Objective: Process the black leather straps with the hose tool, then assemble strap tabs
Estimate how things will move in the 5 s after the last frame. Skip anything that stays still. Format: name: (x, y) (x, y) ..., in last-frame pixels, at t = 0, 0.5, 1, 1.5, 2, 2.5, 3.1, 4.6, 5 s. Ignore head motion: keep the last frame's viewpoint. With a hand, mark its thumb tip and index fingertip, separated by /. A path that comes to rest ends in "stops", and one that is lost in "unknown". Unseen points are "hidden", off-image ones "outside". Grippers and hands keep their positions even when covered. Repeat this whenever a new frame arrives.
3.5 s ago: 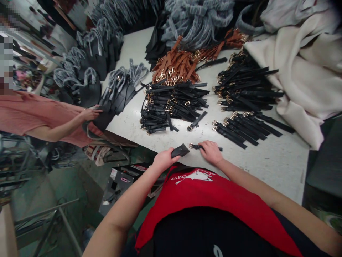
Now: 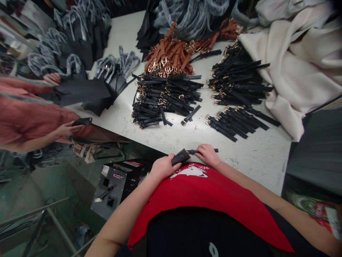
black hose nozzle tool: (181, 157) (181, 158) (183, 159) (183, 159) (190, 156) (184, 152) (192, 146) (175, 138) (184, 140)
black leather buckle strap: (202, 151) (202, 152) (202, 151) (202, 152) (201, 149) (201, 149) (203, 147) (194, 143) (200, 143)
left hand: (192, 161)/(185, 158) (192, 163)/(185, 159) (193, 164)/(187, 160) (194, 164)/(187, 159) (205, 158)/(198, 151) (196, 157)/(189, 152) (204, 150)/(198, 145) (184, 141)/(182, 140) (196, 144)/(192, 142)
right hand: (207, 151)/(208, 149) (209, 152)/(207, 149) (208, 151)/(208, 149) (213, 149)/(211, 146) (214, 147)/(213, 147) (214, 147)/(213, 147) (215, 146)/(214, 145) (203, 144)/(201, 141) (209, 144)/(205, 141)

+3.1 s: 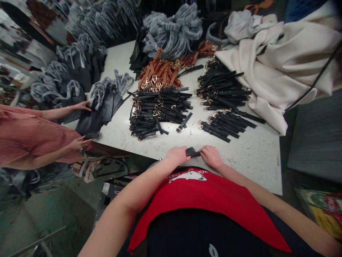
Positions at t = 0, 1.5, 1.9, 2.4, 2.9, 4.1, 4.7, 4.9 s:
black hose nozzle tool: (190, 152) (173, 146) (181, 147) (186, 144) (170, 153) (146, 158) (143, 164) (146, 165)
black leather buckle strap: (202, 153) (195, 149) (199, 148) (199, 150) (210, 131) (218, 136) stops
black leather buckle strap: (184, 122) (184, 122) (184, 122) (184, 122) (184, 122) (184, 122) (185, 135) (187, 148)
left hand: (202, 155)/(197, 150) (182, 148)/(180, 147) (192, 149)/(189, 148) (194, 145)/(190, 146) (179, 153)/(176, 152) (152, 159)/(153, 156) (148, 165)/(150, 161) (151, 167)/(152, 162)
right hand: (213, 150)/(212, 149) (201, 149)/(199, 147) (206, 148)/(202, 146) (205, 148)/(201, 147) (219, 128)/(219, 120) (181, 161)/(175, 158) (190, 132)/(189, 131) (189, 145)/(187, 141)

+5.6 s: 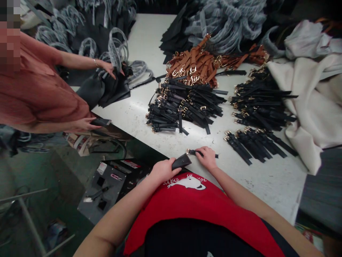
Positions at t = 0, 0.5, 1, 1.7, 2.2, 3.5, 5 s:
black hose nozzle tool: (181, 162) (194, 151) (193, 151) (193, 152) (182, 165) (195, 153) (198, 158)
black leather buckle strap: (202, 153) (206, 151) (205, 151) (205, 151) (203, 148) (206, 149) (209, 155)
left hand: (192, 166)/(187, 160) (205, 156)/(197, 150) (204, 156)/(197, 151) (204, 156)/(197, 150) (194, 171)/(187, 163) (210, 156)/(201, 151) (211, 163)/(202, 157)
right hand: (207, 149)/(207, 147) (210, 149)/(208, 147) (211, 149)/(208, 148) (211, 148)/(208, 146) (209, 158)/(209, 154) (214, 146)/(211, 145) (212, 157)/(210, 152)

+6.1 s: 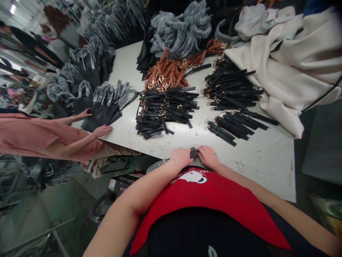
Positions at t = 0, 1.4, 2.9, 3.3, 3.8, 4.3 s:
black hose nozzle tool: (193, 153) (167, 164) (168, 160) (183, 150) (177, 157) (169, 172)
black leather buckle strap: (203, 151) (213, 140) (217, 138) stops
black leather buckle strap: hidden hidden (192, 150) (195, 148) (196, 153) (189, 158)
left hand: (203, 156)/(198, 152) (176, 165)/(173, 162) (177, 160)/(173, 158) (194, 150)/(188, 146) (185, 155)/(180, 153) (176, 170)/(171, 168)
right hand: (209, 151)/(207, 149) (228, 137)/(226, 134) (203, 143)/(201, 140) (203, 144)/(201, 143) (203, 147)/(202, 145) (194, 154)/(193, 150)

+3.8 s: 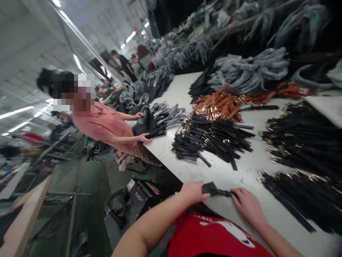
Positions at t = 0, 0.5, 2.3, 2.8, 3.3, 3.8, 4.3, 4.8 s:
black hose nozzle tool: (209, 189) (196, 200) (215, 198) (212, 201) (209, 205) (214, 200) (208, 192) (211, 186)
black leather buckle strap: (230, 193) (219, 195) hidden hidden (225, 198) (226, 196) (224, 190) (224, 189)
left hand: (222, 192)/(214, 185) (206, 204)/(199, 197) (223, 204)/(214, 194) unknown
right hand: (242, 191)/(241, 188) (228, 193)/(227, 187) unknown

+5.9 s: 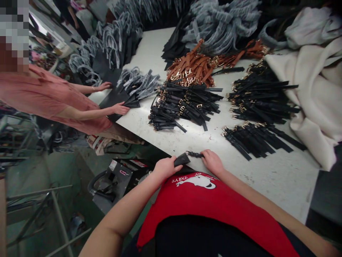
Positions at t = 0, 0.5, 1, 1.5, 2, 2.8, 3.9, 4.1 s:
black hose nozzle tool: (182, 160) (193, 154) (186, 156) (185, 156) (193, 153) (189, 152) (189, 158) (194, 163)
left hand: (195, 163)/(187, 158) (204, 157)/(197, 152) (197, 159)/(190, 154) (196, 159)/(190, 155) (208, 156)/(201, 150) (201, 157)/(194, 152) (203, 163)/(196, 156) (204, 169)/(198, 160)

